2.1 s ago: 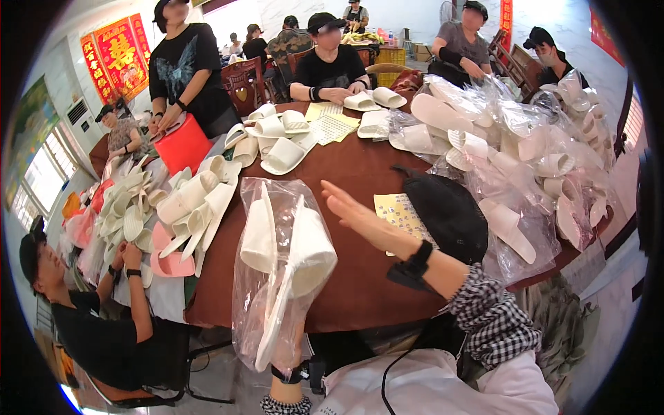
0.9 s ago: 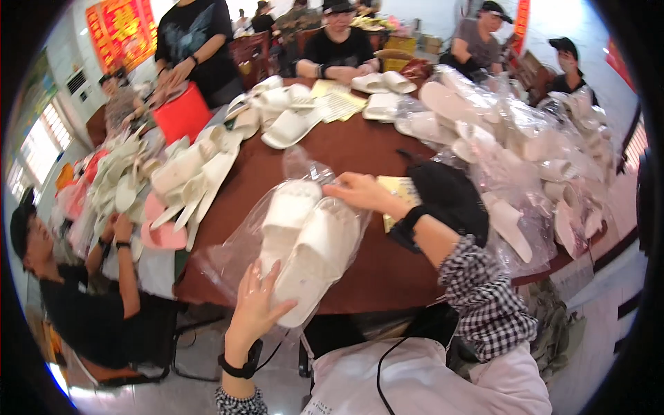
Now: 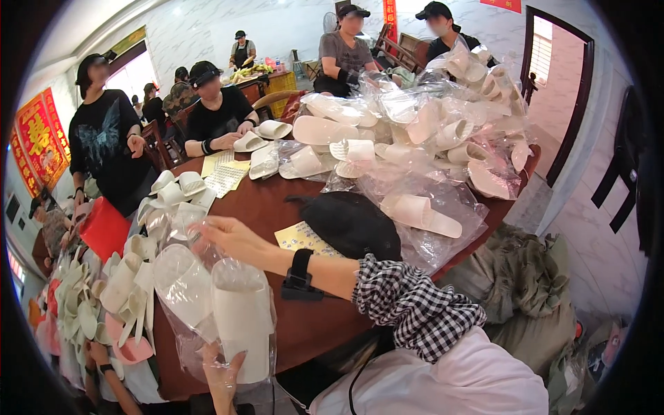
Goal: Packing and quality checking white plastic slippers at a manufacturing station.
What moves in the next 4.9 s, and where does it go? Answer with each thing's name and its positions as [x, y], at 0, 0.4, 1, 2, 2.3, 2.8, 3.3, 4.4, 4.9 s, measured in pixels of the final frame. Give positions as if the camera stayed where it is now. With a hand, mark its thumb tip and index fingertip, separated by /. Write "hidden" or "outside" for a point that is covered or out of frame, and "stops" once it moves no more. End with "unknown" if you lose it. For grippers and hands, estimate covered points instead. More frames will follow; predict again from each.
pair of white slippers: [220, 306] [197, 313] [200, 307] stops
clear plastic bag: [213, 285] [256, 196] [334, 183] [345, 207] [323, 180] [355, 174] [401, 179] [411, 207] [420, 223]
single white slipper: [420, 215] [420, 215] [420, 215] [420, 215] [420, 215] [420, 215] [419, 213] [491, 157] [418, 209]
left hand: [242, 357]/[227, 342] [208, 351]/[198, 342] [230, 222]/[228, 172] [272, 232]/[268, 211] [226, 124]/[243, 107] [363, 272]/[376, 260] [416, 239]/[424, 234] [408, 252]/[406, 253] [400, 256]/[400, 256]
right hand: [200, 226]/[188, 229] [288, 127]/[286, 122] [359, 178]/[342, 155] [449, 186]/[459, 178] [438, 150]/[422, 147] [470, 174]/[466, 152] [425, 212]/[423, 205] [495, 150]/[489, 151] [406, 220]/[411, 212]

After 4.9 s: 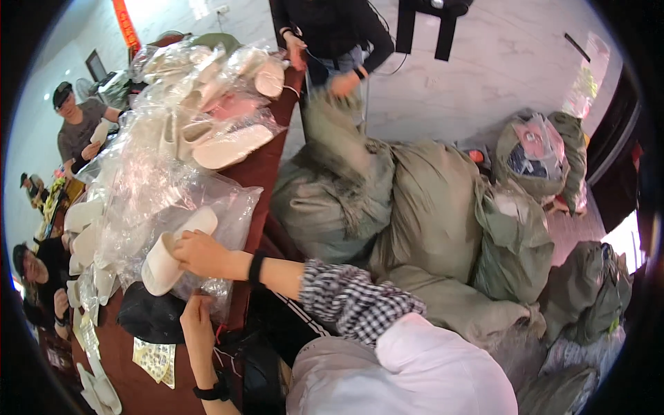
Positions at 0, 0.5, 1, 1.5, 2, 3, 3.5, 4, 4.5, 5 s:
single white slipper: hidden hidden hidden hidden [100, 179] [83, 191] [76, 179] [24, 169] [18, 199] [27, 200]
bagged white slippers: hidden hidden hidden hidden hidden [134, 197] [125, 185] [59, 212] [72, 239] [86, 217]
left hand: [203, 303]/[206, 300] [209, 309]/[202, 292] [229, 331]/[217, 306] [247, 321]/[230, 302] [256, 319]/[237, 300] [257, 318]/[242, 299] [257, 319]/[242, 299] unknown
right hand: [179, 269]/[176, 257] [182, 253]/[175, 242] [214, 275]/[207, 262] [209, 246]/[209, 241] [117, 217]/[113, 209] [109, 212]/[110, 190] [102, 192]/[104, 179] [39, 180]/[40, 160] [42, 203]/[34, 189] [62, 183]/[50, 180]

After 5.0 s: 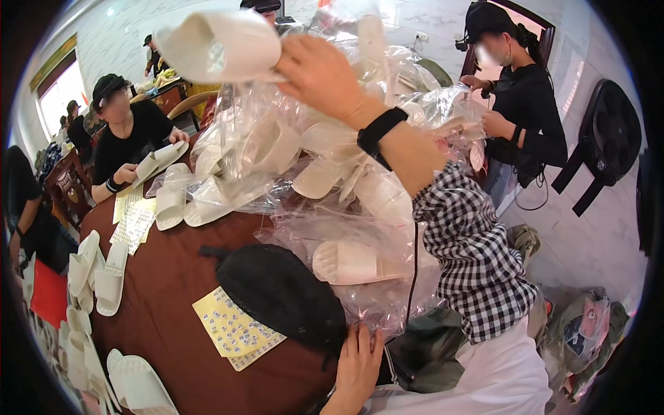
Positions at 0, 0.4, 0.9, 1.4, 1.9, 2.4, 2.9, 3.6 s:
single white slipper: [220, 47] [248, 234] [252, 241] stops
bagged white slippers: [265, 135] [269, 163] [278, 181] stops
stacked pair of white slippers: hidden hidden [430, 227] [410, 224] [403, 181] [408, 182] [376, 180] [406, 185]
clear plastic bag: hidden hidden [431, 225] [412, 223] [405, 180] [409, 181] [376, 177] [408, 182]
left hand: [375, 354]/[377, 331] [372, 352]/[377, 329] [365, 356]/[372, 330] [365, 350]/[370, 329] [365, 351]/[370, 331] [359, 352]/[368, 329] [360, 339]/[370, 323] [368, 339]/[372, 319]
right hand: [281, 81]/[275, 63] [283, 212]/[257, 196] [455, 150]/[446, 139] [409, 237]/[412, 202] [413, 163]/[401, 150] [423, 170]/[430, 149] [381, 164]/[384, 138] [424, 172]/[424, 148]

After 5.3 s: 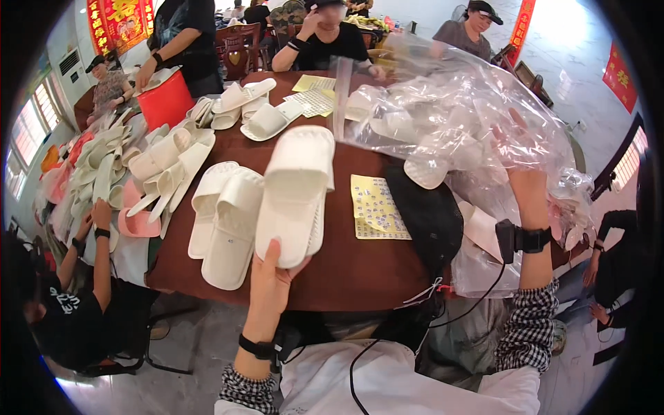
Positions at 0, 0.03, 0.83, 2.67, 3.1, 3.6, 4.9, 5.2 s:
stacked pair of white slippers: [296, 195] [294, 190] [285, 160] stops
clear plastic bag: [456, 109] [461, 110] [487, 184] [477, 247] [486, 251] [494, 236] [476, 241] [474, 246]
left hand: [274, 240]/[278, 223] [274, 234]/[277, 217] [488, 262]/[516, 248] [421, 134]/[410, 95] [488, 148]/[488, 151] [469, 113]/[469, 104] [445, 286]/[442, 280] [430, 284]/[434, 290]
right hand: [525, 134]/[515, 108] [526, 142]/[518, 115] [489, 180]/[523, 141] [547, 215]/[544, 208] [510, 251]/[516, 230] [530, 274]/[524, 270] [522, 264]/[515, 263] [529, 267]/[522, 265]

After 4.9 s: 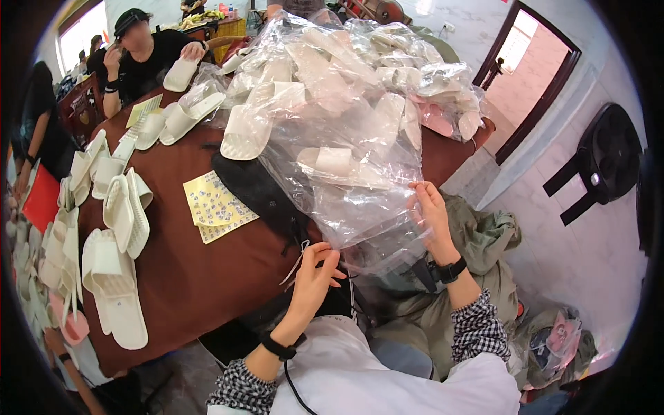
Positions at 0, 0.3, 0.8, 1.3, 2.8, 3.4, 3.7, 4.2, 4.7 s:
single white slipper: [342, 167] [342, 167] [342, 167] [342, 167] [530, 151] [401, 163] [432, 138] [389, 142] [362, 149]
clear plastic bag: [348, 187] [342, 196] [315, 231] [343, 204] [388, 79] [397, 137] [380, 153] [359, 164] [311, 209]
left hand: [333, 254]/[330, 246] [315, 259]/[325, 263] [264, 257]/[238, 229] [262, 242]/[253, 189] [333, 124]/[375, 72] [325, 186]/[336, 186] [310, 191]/[314, 192] [310, 185]/[308, 187] [341, 212]/[342, 204]
right hand: [421, 184]/[411, 186] [432, 183]/[422, 185] [406, 193]/[394, 197] [364, 150]/[361, 134] [522, 142]/[519, 122] [400, 162]/[391, 153] [424, 132]/[424, 122] [421, 144]/[414, 125] [379, 157]/[375, 143]

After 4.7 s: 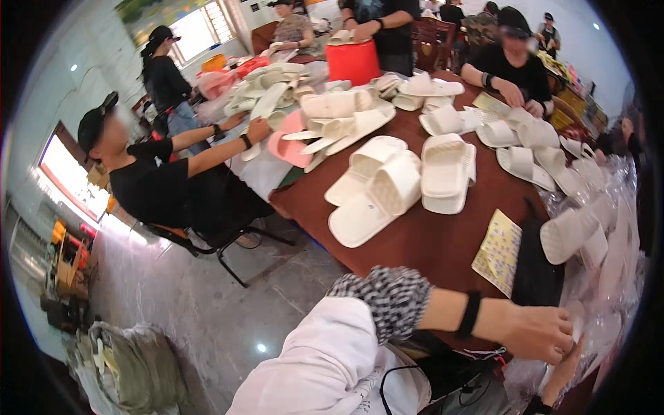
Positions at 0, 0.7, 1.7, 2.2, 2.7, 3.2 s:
pair of white slippers: [373, 190] [373, 190] [373, 190] [385, 188] [392, 193] [386, 182]
single white slipper: [574, 330] [565, 343] stops
left hand: [543, 361]/[548, 358] [148, 375]/[133, 370] [342, 235]/[347, 213] [382, 249]/[372, 205] [397, 256]/[384, 215] [389, 234]/[388, 198]
right hand: [572, 349]/[581, 336] [514, 324]/[510, 305] [466, 263]/[468, 251] [438, 226]/[449, 188] [478, 220]/[488, 196] [438, 267]/[439, 244]

